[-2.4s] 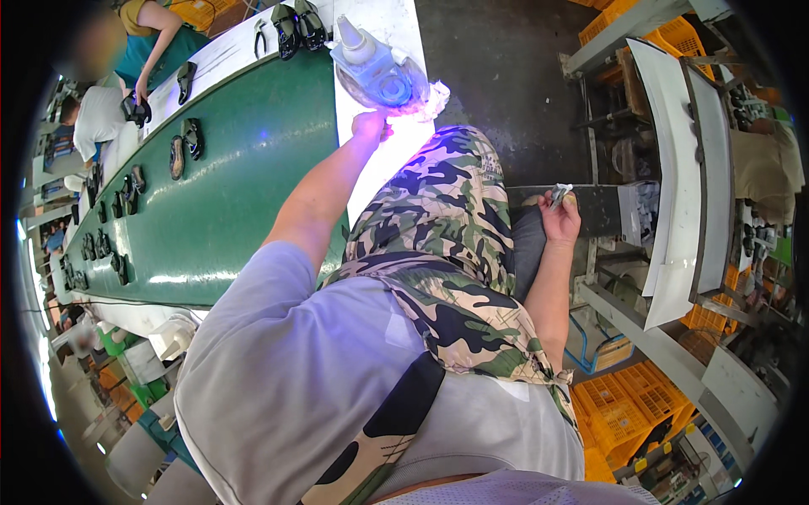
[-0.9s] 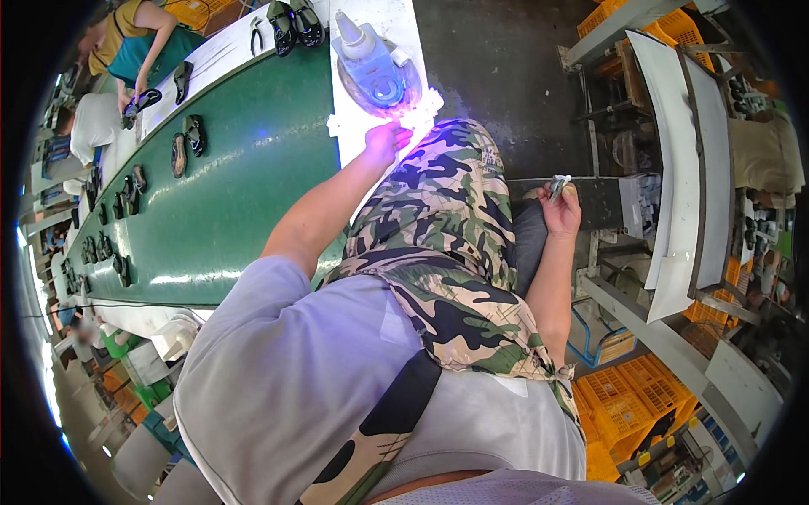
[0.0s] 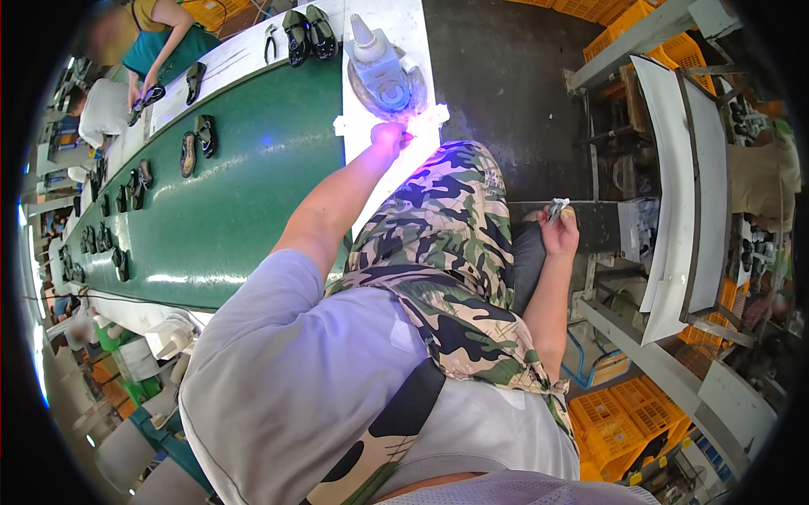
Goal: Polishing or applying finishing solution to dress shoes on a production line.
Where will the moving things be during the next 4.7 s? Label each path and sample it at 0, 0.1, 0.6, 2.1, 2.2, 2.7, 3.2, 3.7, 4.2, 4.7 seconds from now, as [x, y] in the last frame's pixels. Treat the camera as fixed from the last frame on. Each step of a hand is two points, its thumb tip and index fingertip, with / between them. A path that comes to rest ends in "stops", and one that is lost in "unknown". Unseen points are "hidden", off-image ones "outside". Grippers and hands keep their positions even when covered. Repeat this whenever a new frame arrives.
small metal tool with a scrap of cloth: [556, 210] [557, 209] [557, 208] [552, 207] [547, 204] [490, 185] [433, 183] [425, 180] [432, 177] [429, 184]
left hand: [405, 124]/[405, 126] [406, 122]/[405, 125] [404, 143]/[404, 149] [394, 188]/[393, 193] [395, 188]/[392, 194] [402, 185]/[398, 194] [404, 191]/[398, 198] stops
right hand: [566, 214]/[564, 207] [566, 214]/[564, 208] [567, 212]/[564, 206] [561, 211]/[562, 206] [556, 209]/[557, 205] [502, 187]/[506, 184] [442, 176]/[447, 169] [431, 170]/[435, 161] [443, 171]/[443, 162] [441, 175]/[441, 165]

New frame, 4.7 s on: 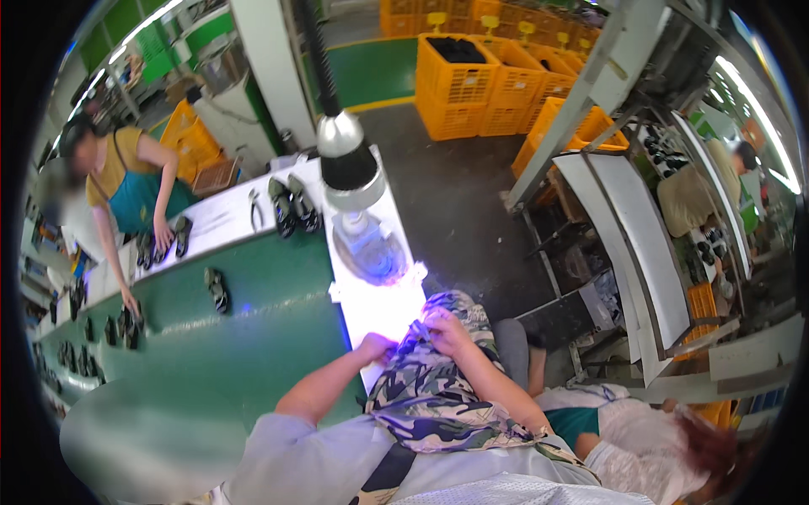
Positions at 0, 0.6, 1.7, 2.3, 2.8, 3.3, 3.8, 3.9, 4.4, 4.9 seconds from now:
left hand: [397, 343]/[393, 350] [399, 339]/[397, 348] [402, 339]/[400, 348] [261, 314]/[250, 316] [316, 336]/[296, 327] [327, 342]/[307, 328] [399, 341]/[394, 319] [401, 342]/[402, 324] [394, 345]/[395, 326] [328, 377]/[327, 379]

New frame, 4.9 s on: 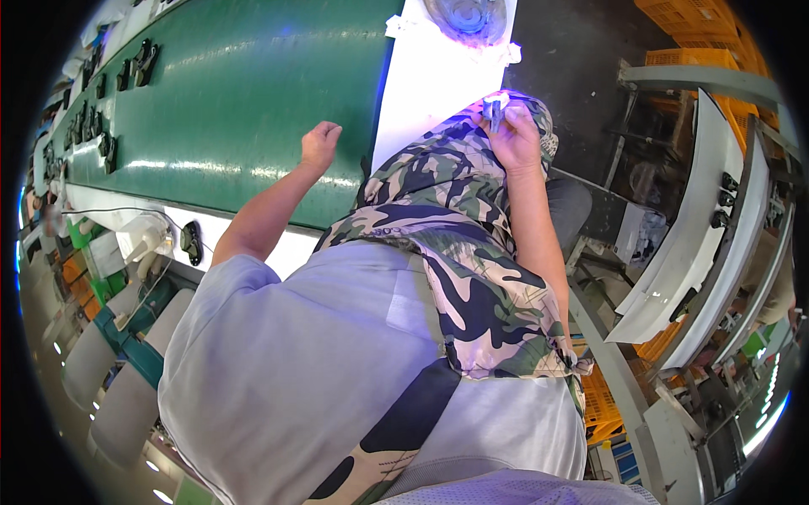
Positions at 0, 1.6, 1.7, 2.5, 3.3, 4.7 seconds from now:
left hand: [340, 128]/[338, 130] [439, 111]/[432, 120] stops

